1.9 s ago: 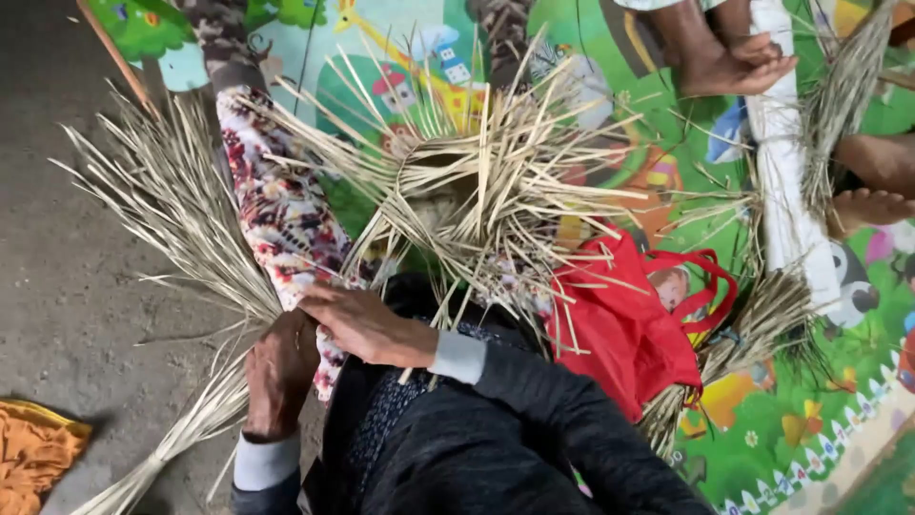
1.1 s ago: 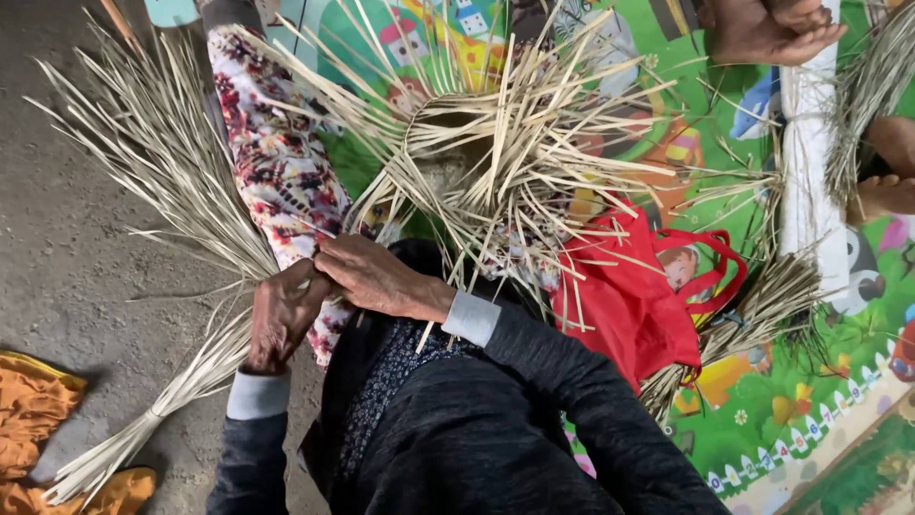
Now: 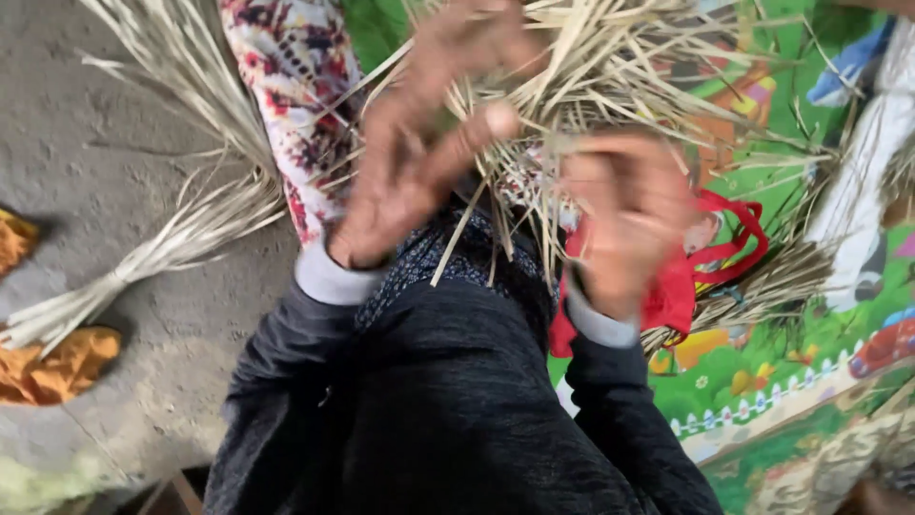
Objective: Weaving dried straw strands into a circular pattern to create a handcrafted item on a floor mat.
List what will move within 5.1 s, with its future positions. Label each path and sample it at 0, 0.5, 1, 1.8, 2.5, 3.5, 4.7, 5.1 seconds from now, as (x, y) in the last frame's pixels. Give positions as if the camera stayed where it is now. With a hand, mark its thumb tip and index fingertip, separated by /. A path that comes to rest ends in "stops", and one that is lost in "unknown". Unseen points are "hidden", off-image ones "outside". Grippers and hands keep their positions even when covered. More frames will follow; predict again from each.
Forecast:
partly woven straw basket: (550, 50) (550, 50) (496, 59) (497, 64) (504, 56) (497, 75) (470, 92) (470, 94)
left hand: (521, 132)/(533, 62) (401, 68)/(397, 52) (396, 76)/(407, 62) (398, 89)/(384, 90) (438, 50)/(435, 43) (412, 104)/(392, 126) (391, 96)/(375, 120) (374, 91)/(367, 110)
right hand: (577, 165)/(598, 144) (901, 183)/(862, 200) (439, 72)/(457, 70) (442, 98)/(455, 93) (442, 96)/(452, 89) (391, 164)/(375, 117) (438, 37)/(441, 43) (425, 70)/(384, 60)

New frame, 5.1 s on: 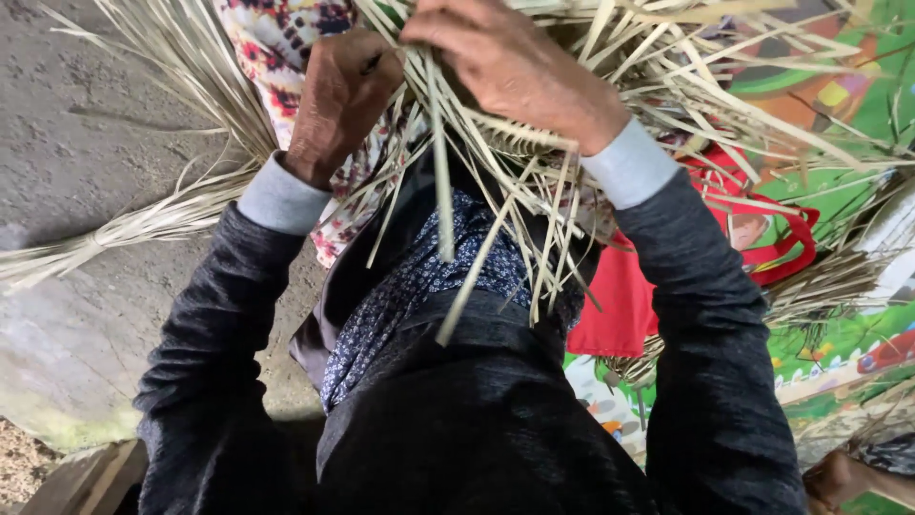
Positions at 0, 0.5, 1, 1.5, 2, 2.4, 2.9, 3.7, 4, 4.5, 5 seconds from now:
partly woven straw basket: (512, 86) (503, 84) (502, 77) (501, 75) (504, 71) (505, 72) (504, 70) (503, 69) (498, 63) (498, 62) (498, 72)
left hand: (394, 62)/(385, 87) (398, 64)/(386, 89) (391, 72)/(406, 76) (403, 88)/(409, 85) (404, 64)/(419, 72) (404, 63)/(397, 84) (399, 63)/(411, 71) (407, 60)/(401, 76) (414, 67)/(397, 86) (404, 73)/(407, 71) (413, 66)/(403, 86)
right hand: (461, 49)/(414, 35) (416, 53)/(413, 49) (411, 48)/(409, 33) (421, 56)/(415, 38) (419, 83)/(416, 69) (404, 26)/(395, 31) (426, 82)/(420, 70) (416, 32)/(411, 37) (408, 45)/(419, 44) (411, 59)/(416, 60) (418, 43)/(427, 42)

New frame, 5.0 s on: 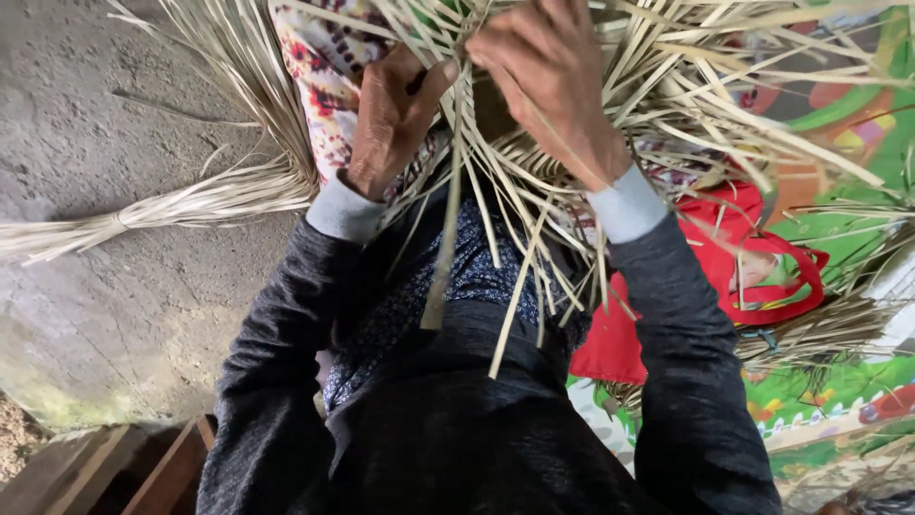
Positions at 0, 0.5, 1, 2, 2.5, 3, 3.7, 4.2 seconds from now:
left hand: (456, 70)/(443, 89) (454, 80)/(422, 111) (461, 72)/(459, 65) (461, 63)/(445, 52) (456, 69)/(433, 87) (449, 68)/(449, 81) (446, 66)/(442, 67) (456, 57)/(454, 33)
right hand: (464, 49)/(473, 48) (479, 46)/(471, 56) (449, 45)/(466, 47) (496, 81)/(500, 69) (495, 44)/(494, 40) unknown

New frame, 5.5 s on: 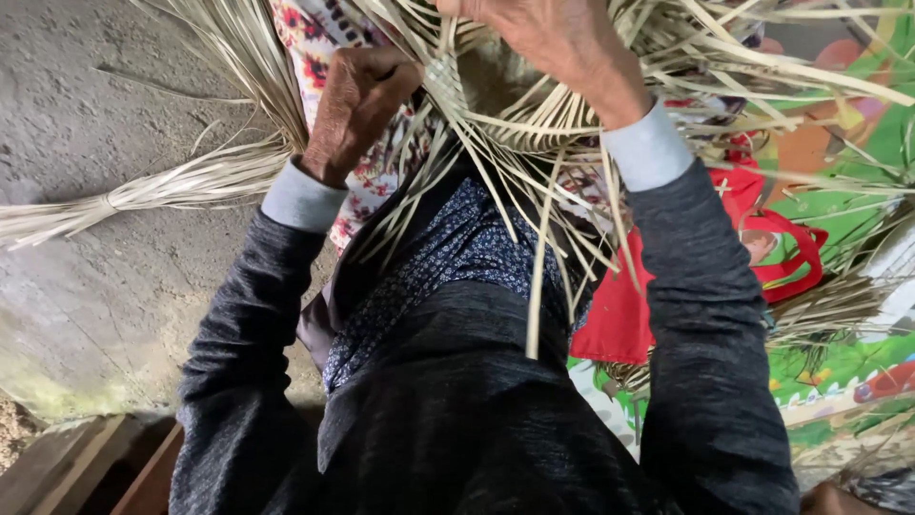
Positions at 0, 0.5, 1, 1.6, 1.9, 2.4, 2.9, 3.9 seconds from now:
left hand: (418, 74)/(400, 103) (420, 78)/(413, 95) (422, 72)/(397, 91) (432, 74)/(427, 89) (424, 56)/(437, 53) (423, 63)/(429, 73) (430, 40)/(418, 65) (436, 55)/(412, 70)

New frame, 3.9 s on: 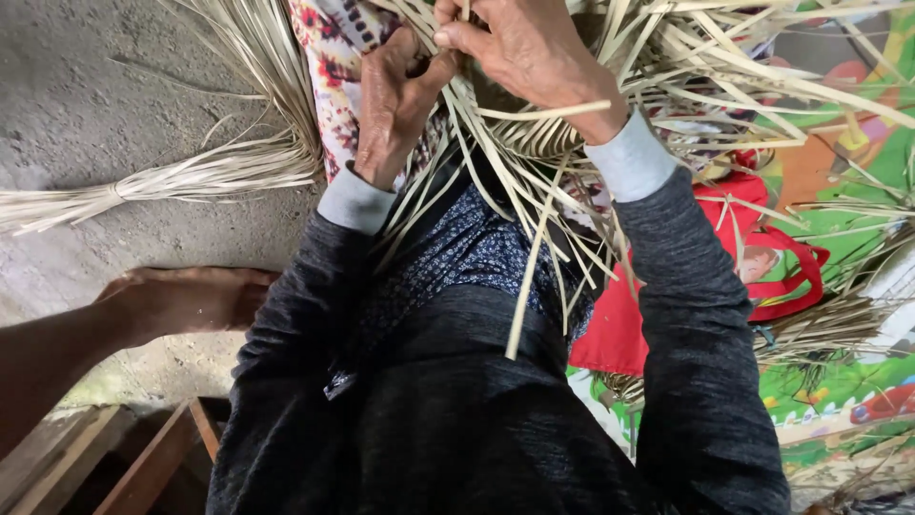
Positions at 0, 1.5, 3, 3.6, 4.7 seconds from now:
partly woven straw basket: (532, 77) (538, 85) (549, 72) (558, 77) (552, 82)
left hand: (451, 59)/(427, 73) (468, 72)/(439, 86) (468, 57)/(458, 70) (488, 54)/(478, 16) (480, 67)/(477, 70)
right hand: (442, 34)/(448, 21) (471, 20)/(473, 31) (479, 179)/(478, 171) (524, 90)/(514, 79) unknown

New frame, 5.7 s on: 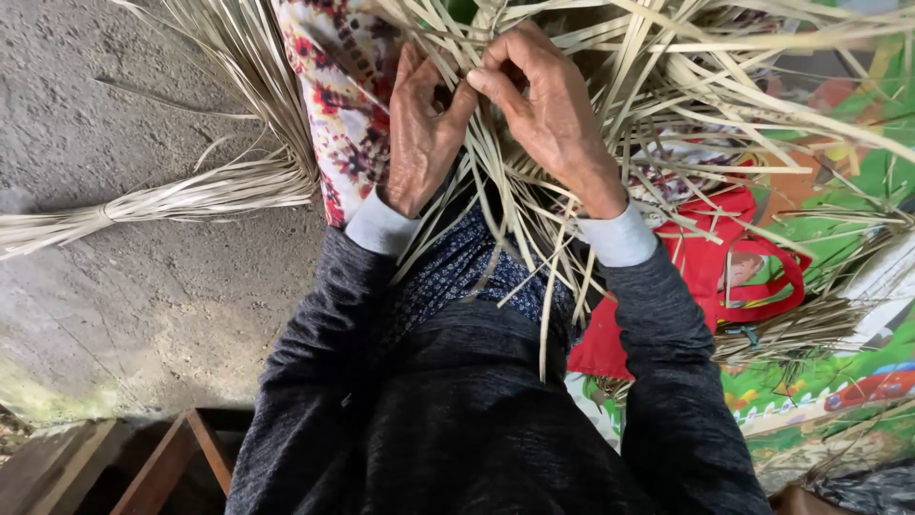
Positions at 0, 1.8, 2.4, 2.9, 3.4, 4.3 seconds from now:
partly woven straw basket: (546, 89) (538, 100) (520, 109) (563, 88) (568, 51) (552, 34)
left hand: (478, 88)/(473, 65) (431, 94)/(420, 119) (443, 107)/(443, 115) (455, 106)/(447, 118) (449, 72)/(458, 81) (440, 43)/(458, 45)
right hand: (473, 79)/(486, 78) (485, 98)/(453, 76) (479, 33)/(444, 19) (472, 59)/(473, 63) (466, 49)/(468, 39) (474, 52)/(455, 53)

